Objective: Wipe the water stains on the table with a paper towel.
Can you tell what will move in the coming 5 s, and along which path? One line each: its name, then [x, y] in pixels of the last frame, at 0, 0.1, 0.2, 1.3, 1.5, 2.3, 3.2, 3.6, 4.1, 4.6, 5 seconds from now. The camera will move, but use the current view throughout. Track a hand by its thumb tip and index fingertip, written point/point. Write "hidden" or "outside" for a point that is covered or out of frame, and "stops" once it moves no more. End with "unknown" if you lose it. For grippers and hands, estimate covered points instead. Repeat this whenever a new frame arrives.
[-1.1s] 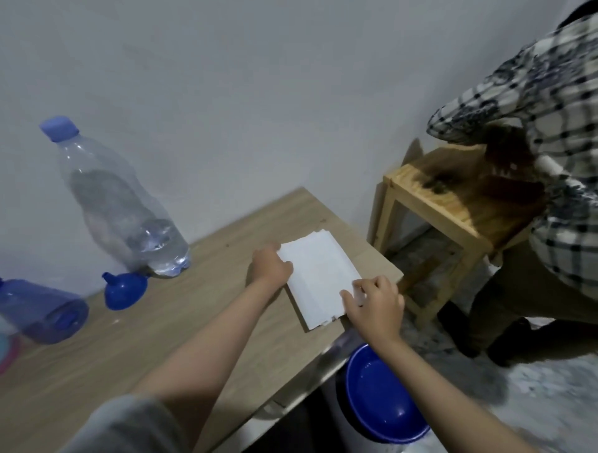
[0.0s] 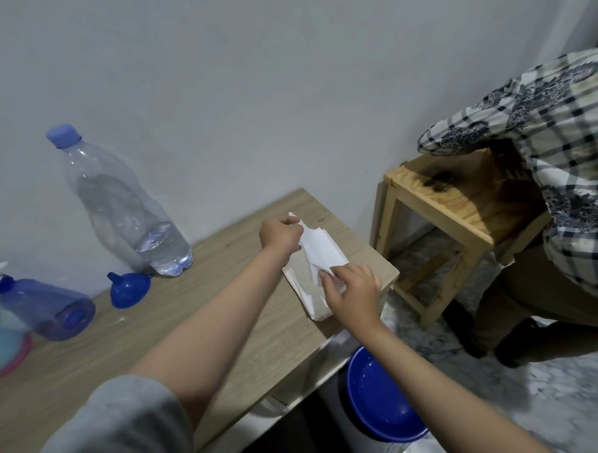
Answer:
white paper towel sheet: [322, 252] [322, 249] [323, 248] [333, 213] [326, 216] outside outside outside [9, 434] [153, 346] [230, 324]
left hand: [296, 232]/[300, 221] [293, 225]/[300, 223] [291, 221]/[298, 223] [299, 186]/[299, 185] [291, 192]/[288, 193] outside outside outside outside [141, 379]/[136, 331] [221, 359]/[216, 310]
right hand: [325, 272]/[329, 284] [331, 263]/[332, 275] [336, 254]/[332, 260] [362, 207]/[356, 207] [349, 212]/[342, 217] outside outside outside outside/[16, 396] [151, 351]/[158, 317] [226, 334]/[237, 299]

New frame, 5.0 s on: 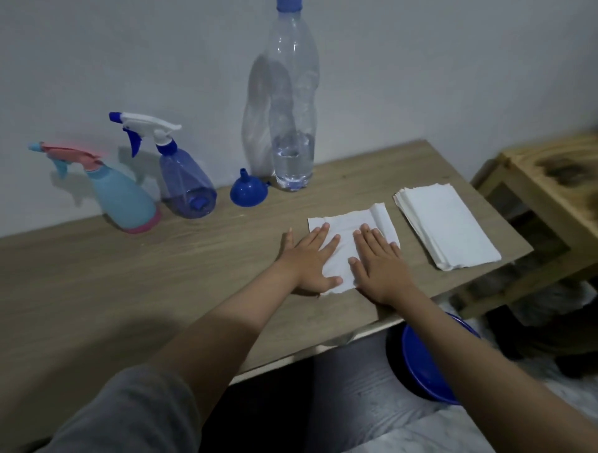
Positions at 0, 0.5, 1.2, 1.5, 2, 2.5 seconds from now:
white paper towel sheet: [353, 248] [315, 297] [66, 374] outside outside outside
left hand: [342, 277]/[338, 233] [297, 332]/[295, 274] [37, 425]/[37, 355] outside outside outside
right hand: [353, 256]/[359, 229] [310, 310]/[319, 273] [45, 395]/[81, 339] outside outside outside

